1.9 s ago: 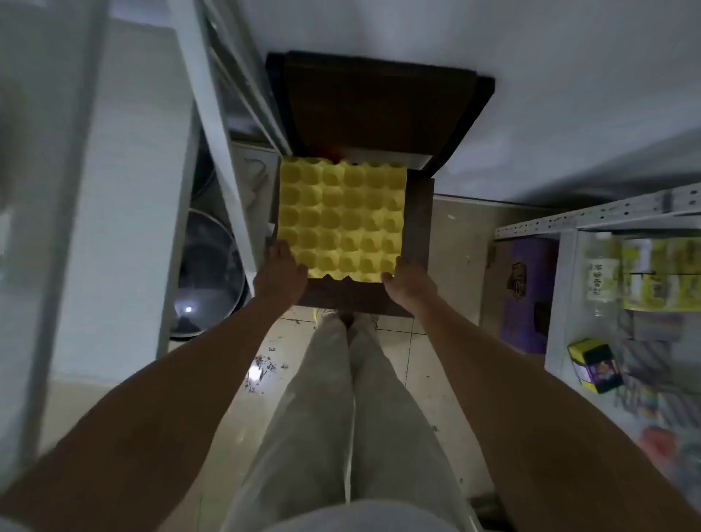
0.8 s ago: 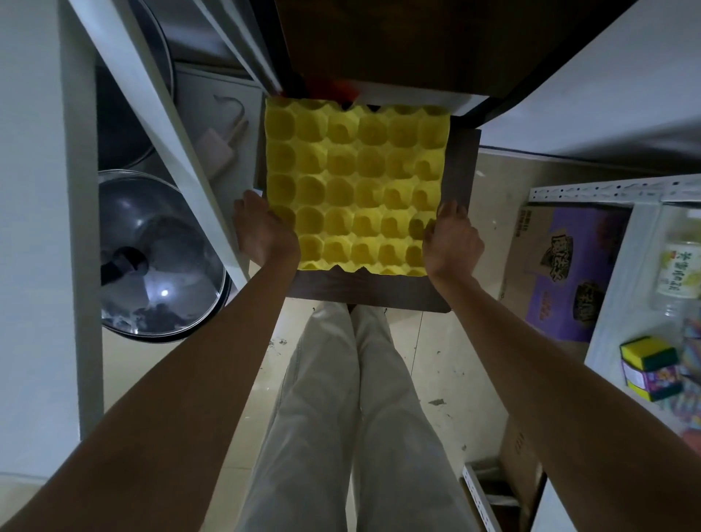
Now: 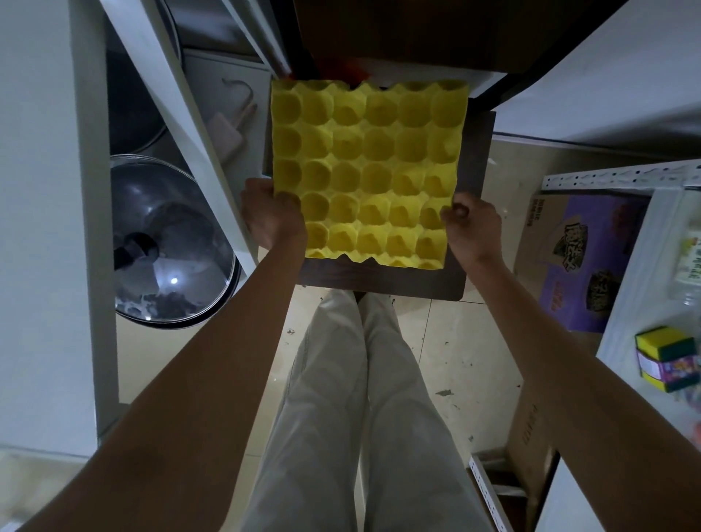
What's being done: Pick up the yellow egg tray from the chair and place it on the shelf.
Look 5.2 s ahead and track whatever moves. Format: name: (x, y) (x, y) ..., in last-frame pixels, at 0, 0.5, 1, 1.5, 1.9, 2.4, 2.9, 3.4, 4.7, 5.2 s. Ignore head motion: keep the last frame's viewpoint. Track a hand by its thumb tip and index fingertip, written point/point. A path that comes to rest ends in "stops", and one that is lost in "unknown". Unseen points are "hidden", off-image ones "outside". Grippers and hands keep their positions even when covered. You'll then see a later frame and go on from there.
yellow egg tray: (366, 172) (363, 169) (379, 175) (558, 276) outside outside outside outside outside outside
left hand: (279, 202)/(276, 187) (279, 199)/(275, 193) (287, 208)/(284, 207) (512, 269)/(532, 255) outside unknown
right hand: (446, 212)/(444, 214) (442, 224)/(436, 205) (464, 243)/(454, 223) (683, 455)/(694, 442) outside outside outside outside unknown

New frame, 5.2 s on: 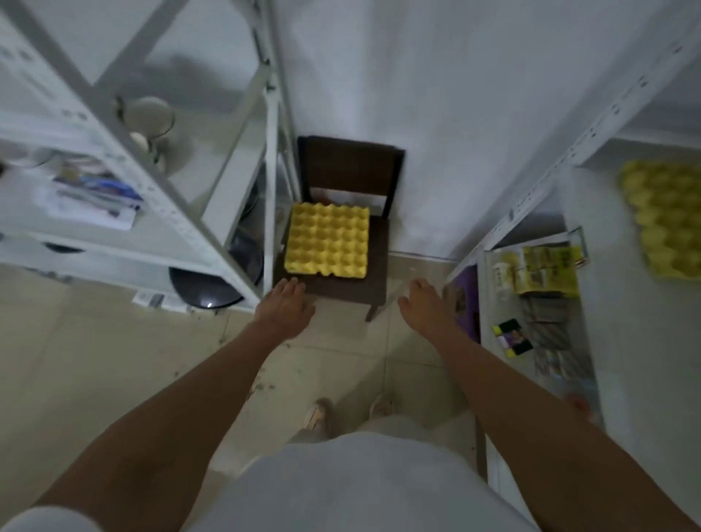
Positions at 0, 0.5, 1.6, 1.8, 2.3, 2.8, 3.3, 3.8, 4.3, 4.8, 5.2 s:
yellow egg tray: (328, 240) (328, 240) (332, 229) (332, 229) (334, 222) (361, 222) (447, 318) (518, 424) (620, 383) (692, 345) outside
left hand: (312, 303)/(299, 282) (299, 294)/(294, 283) (293, 242)/(280, 238) (293, 244)/(285, 244) (287, 232)/(289, 234) (313, 227)/(312, 223) (397, 279)/(394, 273) (480, 334)/(479, 325) (580, 291)/(571, 289) (659, 271)/(655, 273) (688, 275)/outside
right hand: (404, 295)/(412, 286) (368, 296)/(376, 294) (367, 245)/(370, 246) (372, 243)/(373, 245) (377, 238)/(376, 240) (401, 252)/(404, 252) (466, 382)/(482, 391) (513, 525)/outside (618, 475)/(626, 484) (690, 434)/(673, 430) outside

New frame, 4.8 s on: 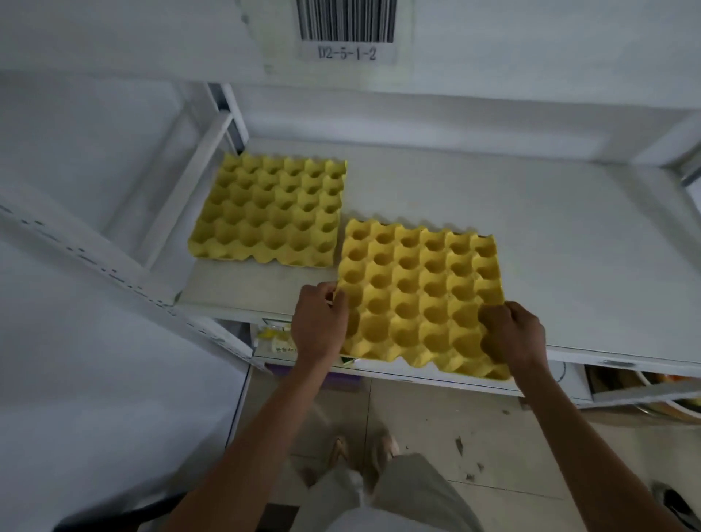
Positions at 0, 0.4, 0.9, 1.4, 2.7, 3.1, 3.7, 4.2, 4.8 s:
yellow egg tray: (274, 208) (274, 208) (274, 208) (272, 207) (277, 210) (287, 229) stops
yellow egg tray: (419, 294) (415, 256) (413, 248) (411, 183) (416, 179) (442, 189) stops
left hand: (337, 289)/(335, 284) (345, 268)/(337, 250) (312, 245)/(310, 224) (311, 245)/(308, 224) (316, 246)/(299, 218) (287, 396)/(240, 379) outside outside outside
right hand: (492, 313)/(486, 319) (496, 269)/(508, 257) (412, 273)/(415, 251) (410, 202)/(411, 183) (415, 193)/(420, 177) (355, 262)/(343, 236) outside outside outside

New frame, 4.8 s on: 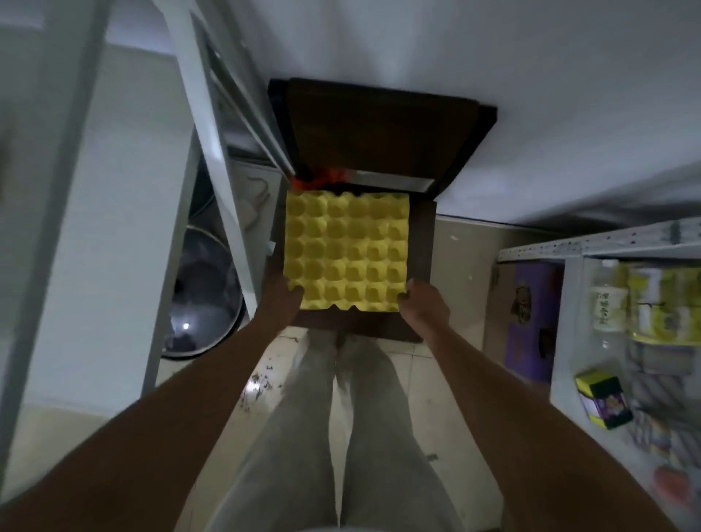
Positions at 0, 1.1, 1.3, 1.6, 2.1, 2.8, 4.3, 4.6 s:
yellow egg tray: (346, 250) (350, 253) (348, 254) (353, 255) (415, 281) outside outside outside
left hand: (298, 290)/(295, 277) (278, 274)/(278, 270) (276, 271)/(276, 265) (277, 269)/(277, 264) (345, 289)/(338, 275) outside outside outside
right hand: (404, 295)/(406, 292) (411, 274)/(412, 279) (411, 274)/(412, 277) (424, 276)/(425, 277) (496, 336)/(510, 331) outside outside outside

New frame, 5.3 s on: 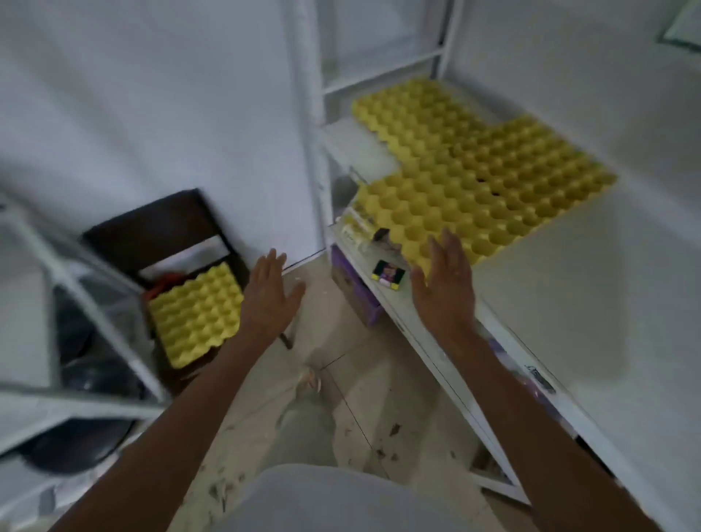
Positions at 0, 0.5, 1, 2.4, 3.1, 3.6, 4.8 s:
yellow egg tray: (197, 314) (197, 314) (197, 314) (209, 309) (206, 281) (282, 267) (592, 302)
left hand: (302, 281)/(281, 263) (157, 459)/(140, 453) (170, 416)/(162, 399) (162, 335)/(156, 324) (154, 309)/(155, 312) (225, 248)/(218, 255) (525, 256)/(524, 256)
right hand: (420, 267)/(434, 241) (244, 378)/(244, 352) (240, 352)/(248, 341) (246, 290)/(250, 291) (254, 272)/(256, 275) (329, 311)/(325, 312) (646, 378)/(643, 383)

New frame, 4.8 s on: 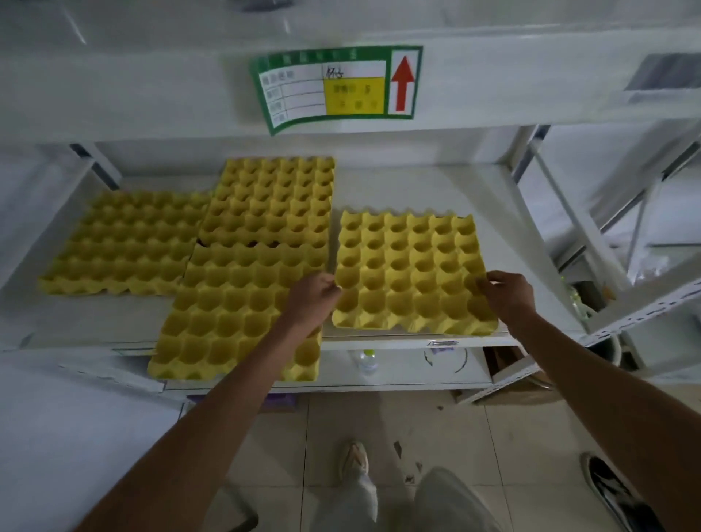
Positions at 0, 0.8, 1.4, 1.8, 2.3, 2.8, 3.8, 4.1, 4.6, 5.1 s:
yellow egg tray: (411, 271) (394, 207) (400, 192) (429, 191) (429, 191) hidden hidden hidden hidden hidden
left hand: (343, 287)/(343, 289) (301, 252)/(296, 235) (313, 235)/(299, 218) (279, 321)/(238, 305) outside outside outside outside outside outside
right hand: (478, 278)/(478, 279) (394, 233)/(398, 217) (392, 195)/(393, 181) (329, 268)/(312, 246) outside outside outside outside outside (151, 513)/(155, 497)

